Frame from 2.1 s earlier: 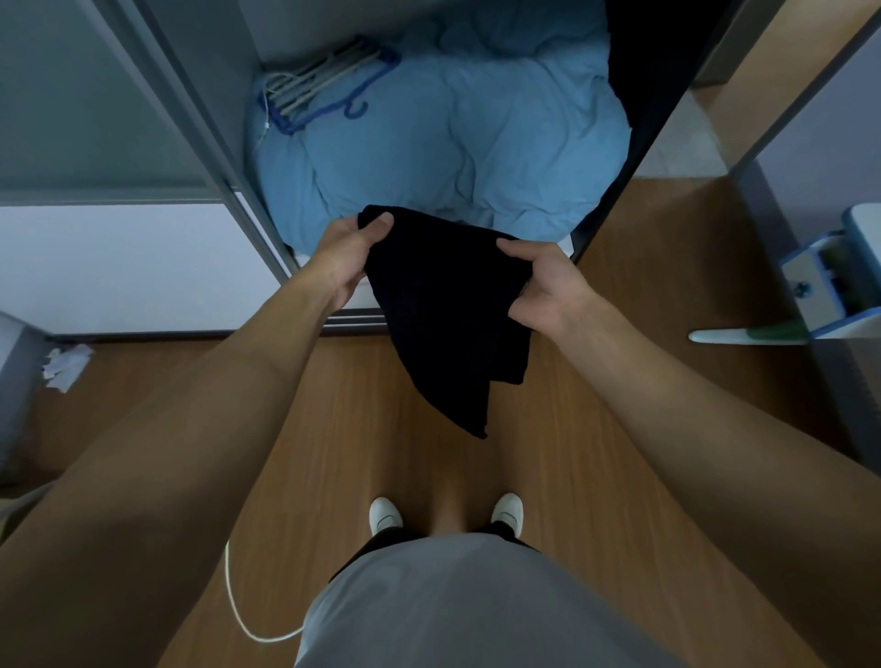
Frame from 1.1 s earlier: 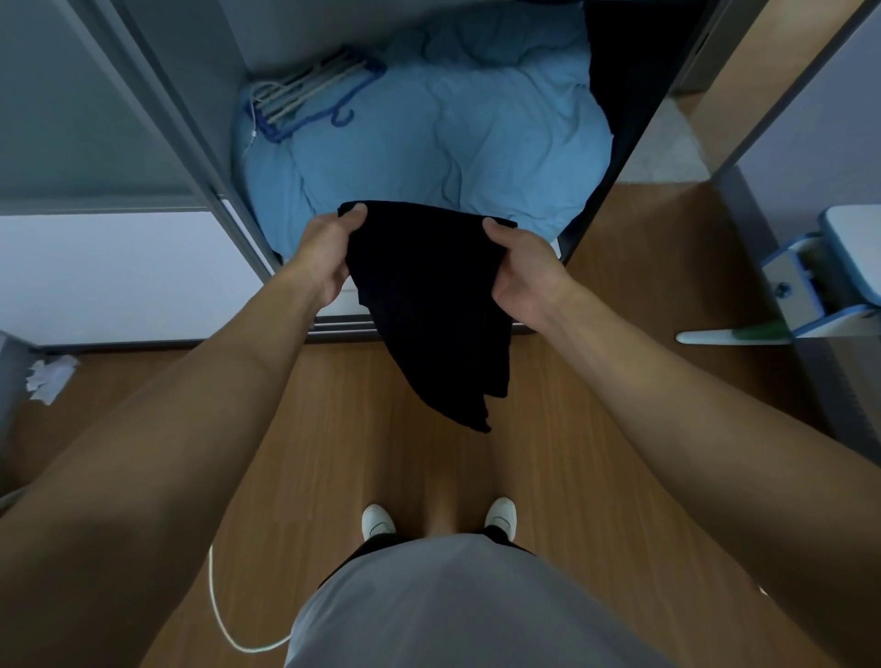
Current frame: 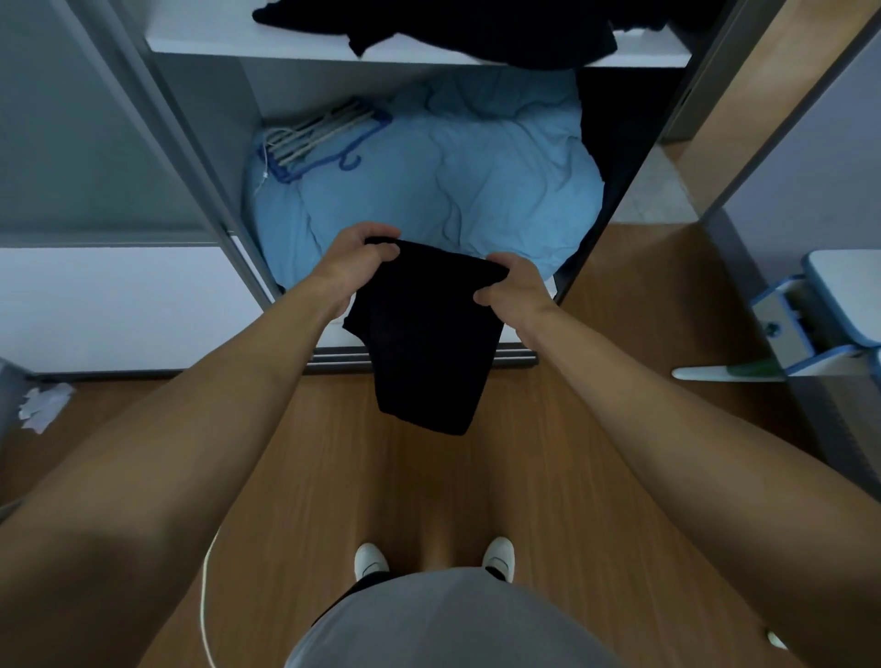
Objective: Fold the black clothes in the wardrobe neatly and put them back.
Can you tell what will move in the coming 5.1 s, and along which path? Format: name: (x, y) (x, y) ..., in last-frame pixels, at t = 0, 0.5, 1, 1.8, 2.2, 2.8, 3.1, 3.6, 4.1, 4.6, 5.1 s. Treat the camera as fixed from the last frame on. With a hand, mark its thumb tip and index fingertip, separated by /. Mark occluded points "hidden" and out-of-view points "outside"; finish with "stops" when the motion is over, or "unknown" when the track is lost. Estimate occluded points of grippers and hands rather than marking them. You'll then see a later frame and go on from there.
plain black trousers: (428, 331) (437, 319) (435, 305) (469, 272) (480, 261) (471, 327) (481, 312) (456, 328) (443, 340) (425, 331) (380, 299)
left hand: (395, 250)/(401, 234) (414, 264)/(404, 230) (383, 240)/(382, 229) (423, 245)/(417, 238) (440, 207)/(449, 220) (378, 255)/(414, 268) (450, 271)/(442, 266) (405, 257)/(413, 266) (423, 292)/(409, 236) (400, 285)/(416, 225) (303, 238)/(304, 277)
right hand: (480, 301)/(486, 261) (488, 266)/(486, 251) (479, 235)/(477, 223) (507, 193)/(495, 192) (524, 263)/(526, 243) (505, 246)/(491, 254) (527, 218)/(498, 237) (511, 261)/(495, 267) (522, 318)/(513, 316) (430, 309)/(443, 254) (417, 263)/(414, 262)

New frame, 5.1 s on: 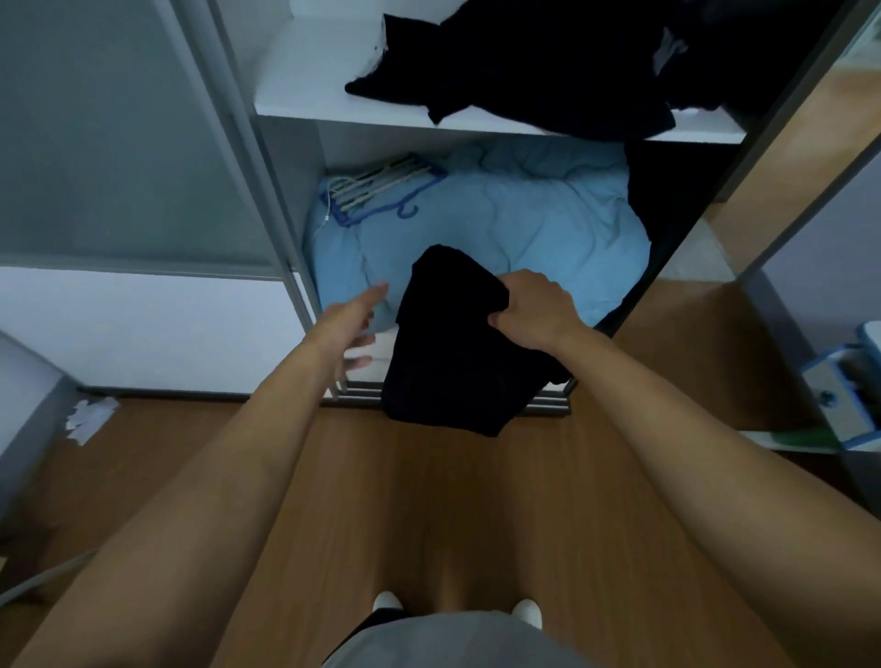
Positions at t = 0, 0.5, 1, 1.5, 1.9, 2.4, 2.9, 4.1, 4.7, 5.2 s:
plain black trousers: (457, 347) (391, 288) (370, 314) (433, 174) (388, 80) (307, 70) (295, 67) stops
black trousers with white waistband lining: (530, 69) (530, 69) (530, 69) (530, 69) (530, 69) (530, 69) (501, 105) (525, 98) (539, 90) (517, 138)
left hand: (389, 286)/(380, 320) (327, 294)/(352, 331) (349, 286)/(361, 311) (393, 152)/(398, 162) (345, 59)/(348, 56) (302, 52)/(284, 26) (387, 36)/(383, 28) (498, 53)/(497, 61) (511, 41)/(518, 39) (509, 92)/(527, 89)
right hand: (493, 315)/(491, 315) (449, 272)/(437, 267) (416, 336)/(365, 320) (475, 148)/(459, 185) (426, 43)/(430, 45) (338, 49)/(343, 56) (465, 25)/(479, 0) (537, 18)/(537, 23) (581, 87)/(575, 97) (536, 24)/(538, 13)

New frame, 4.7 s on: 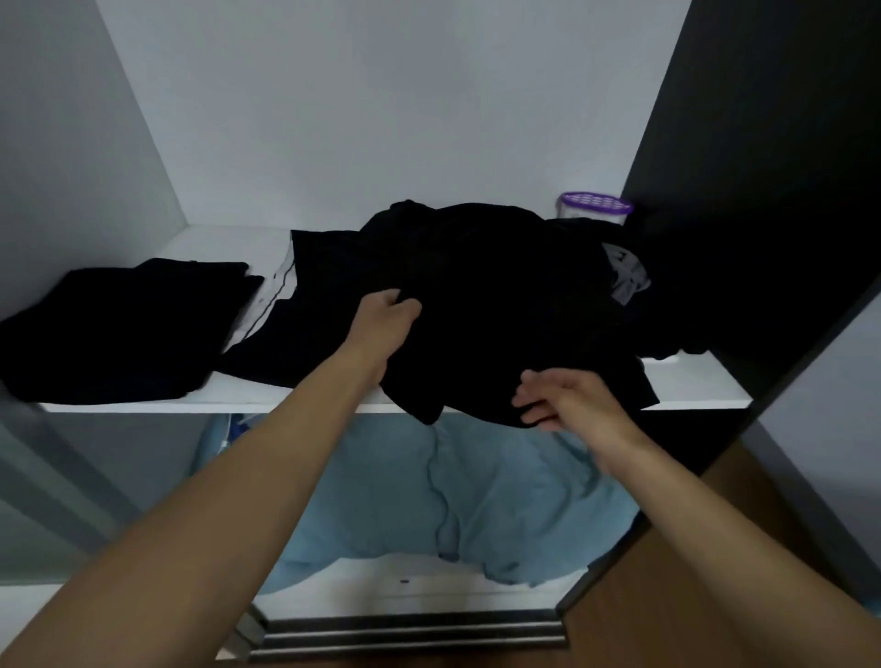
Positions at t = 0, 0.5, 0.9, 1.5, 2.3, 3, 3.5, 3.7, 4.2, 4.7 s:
black trousers with white waistband lining: (475, 317) (452, 376) (452, 393) (470, 535) outside outside (336, 659) (340, 667) outside outside
left hand: (417, 312)/(424, 317) (411, 402)/(439, 397) (329, 327)/(312, 362) (303, 601)/(310, 573) outside outside outside outside/(227, 627) outside outside
right hand: (520, 381)/(514, 394) (449, 293)/(451, 277) (455, 426)/(458, 428) outside outside outside outside outside outside outside

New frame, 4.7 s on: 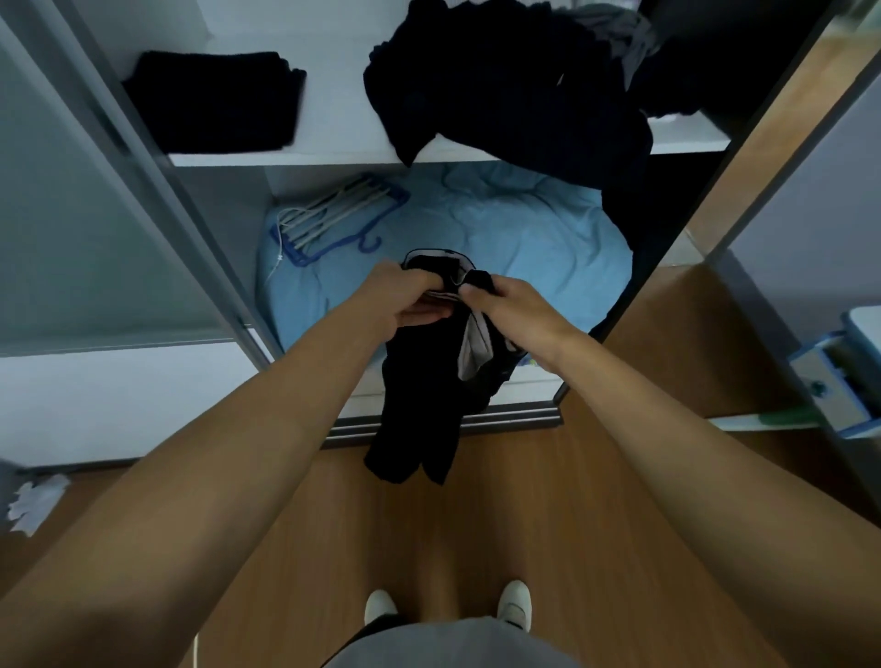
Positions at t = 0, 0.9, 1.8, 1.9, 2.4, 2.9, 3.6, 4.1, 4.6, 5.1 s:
black trousers with white waistband lining: (434, 365) (490, 329) (490, 338) (473, 344) (473, 373) (468, 403) (462, 377) stops
left hand: (441, 287)/(442, 284) (448, 269)/(443, 238) (464, 233)/(471, 242) (461, 227)/(469, 248) (430, 310)/(442, 314) (430, 342)/(436, 344) (427, 284)/(442, 299) (420, 291)/(440, 299) (429, 292)/(449, 306) (399, 271)/(443, 309)
right hand: (461, 293)/(456, 296) (522, 241)/(489, 208) (569, 262)/(546, 266) (529, 304)/(517, 295) (547, 267)/(517, 281) (529, 302)/(505, 315) (513, 307)/(496, 308) (512, 311)/(498, 310) (518, 316)/(503, 316) (521, 318)/(504, 313)

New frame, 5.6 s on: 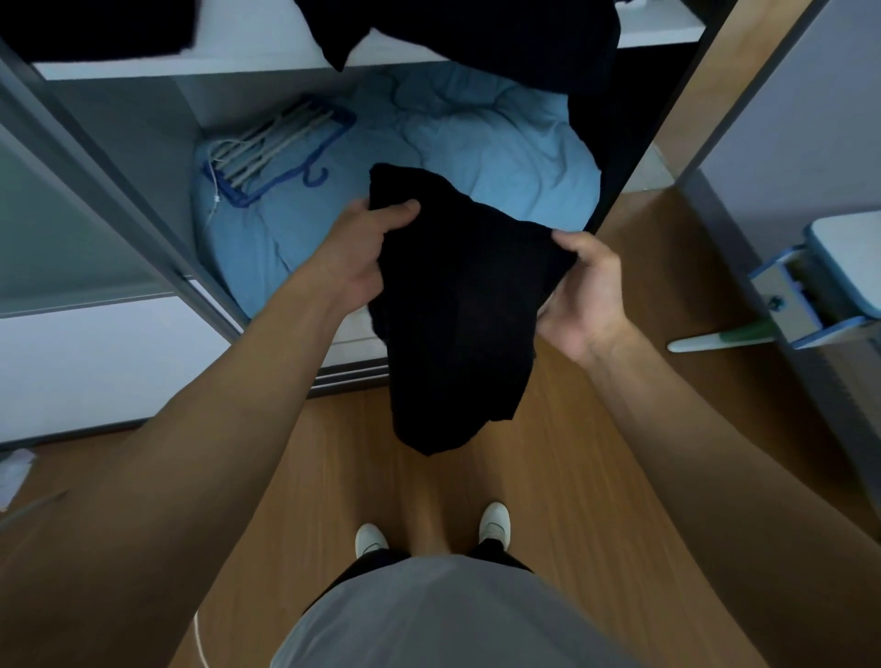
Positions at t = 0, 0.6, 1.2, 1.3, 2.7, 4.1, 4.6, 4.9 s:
black trousers with white waistband lining: (458, 306) (404, 286) (446, 268) (460, 274) (482, 296) outside outside outside
left hand: (418, 211)/(427, 205) (353, 171)/(329, 167) (402, 239)/(400, 213) (419, 214)/(414, 198) (456, 216)/(450, 215) outside outside outside
right hand: (540, 239)/(506, 234) (470, 231)/(473, 225) (463, 179)/(483, 177) (506, 141)/(503, 125) (536, 258)/(546, 244) outside outside outside

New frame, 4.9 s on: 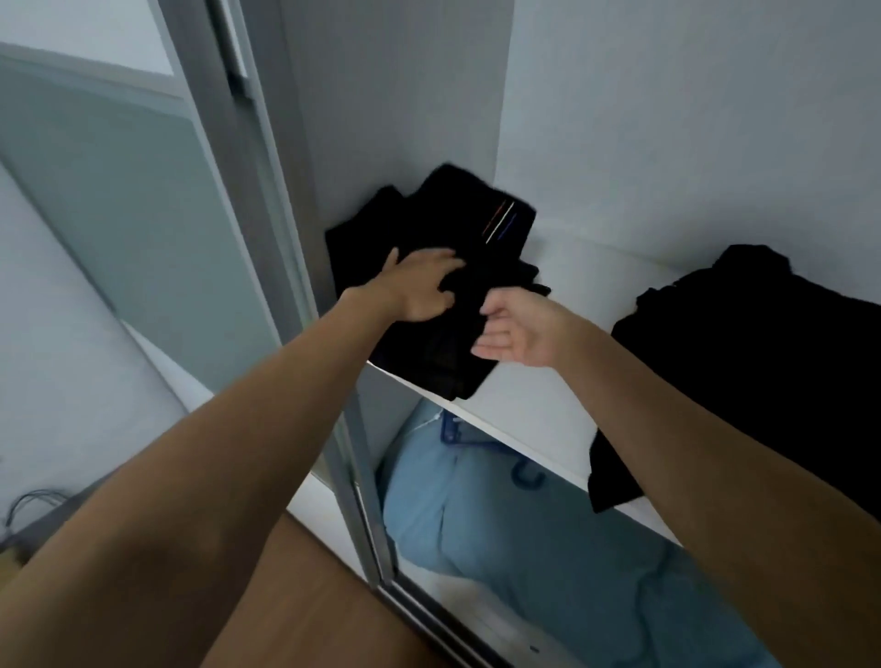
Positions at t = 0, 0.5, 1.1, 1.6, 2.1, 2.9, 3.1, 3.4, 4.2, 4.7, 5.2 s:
black trousers with white waistband lining: (440, 269) (431, 294) (441, 299) (428, 279) stops
crumpled black garment: (750, 365) (750, 365) (750, 365) (755, 412) (825, 457) outside outside outside outside outside outside
left hand: (448, 290)/(460, 259) (444, 304)/(437, 258) (466, 276)/(443, 256) (670, 362)/(661, 328) (642, 370)/(638, 371) (700, 376)/(734, 441) (693, 489)/(697, 509) (543, 519)/(532, 535) outside outside outside
right hand: (483, 309)/(470, 315) (454, 274)/(478, 270) (507, 254)/(534, 250) (777, 389)/(838, 385) outside outside outside outside outside/(484, 662) outside outside

